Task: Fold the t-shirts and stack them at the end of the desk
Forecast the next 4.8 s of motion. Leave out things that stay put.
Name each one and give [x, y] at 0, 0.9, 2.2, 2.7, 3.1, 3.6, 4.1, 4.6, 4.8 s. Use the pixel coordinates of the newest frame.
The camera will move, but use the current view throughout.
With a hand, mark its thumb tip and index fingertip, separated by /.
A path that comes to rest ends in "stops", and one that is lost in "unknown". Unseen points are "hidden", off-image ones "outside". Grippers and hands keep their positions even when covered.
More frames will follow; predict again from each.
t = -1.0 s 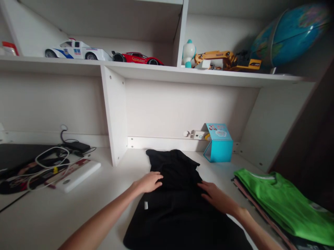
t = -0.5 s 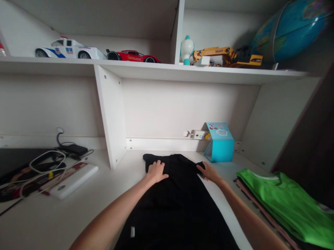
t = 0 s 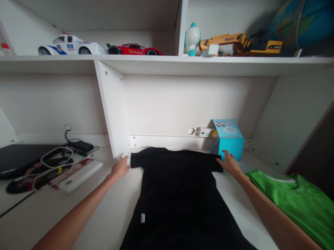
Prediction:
black t-shirt: [178, 194] [185, 226] [180, 203] [180, 216] [180, 226] [180, 226] [179, 188] [173, 187] [175, 189]
right hand: [218, 157]/[220, 152] outside [257, 195]/[245, 193] unknown

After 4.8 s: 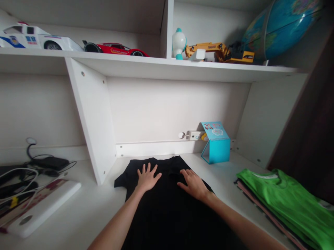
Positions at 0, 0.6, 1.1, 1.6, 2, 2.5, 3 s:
right hand: [180, 182]/[180, 176] [181, 166]/[181, 160] [180, 170]/[186, 163] stops

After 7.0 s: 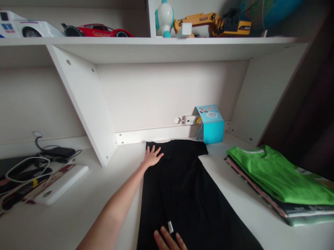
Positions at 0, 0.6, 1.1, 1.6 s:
black t-shirt: [183, 191] [182, 190] [181, 189] [170, 193]

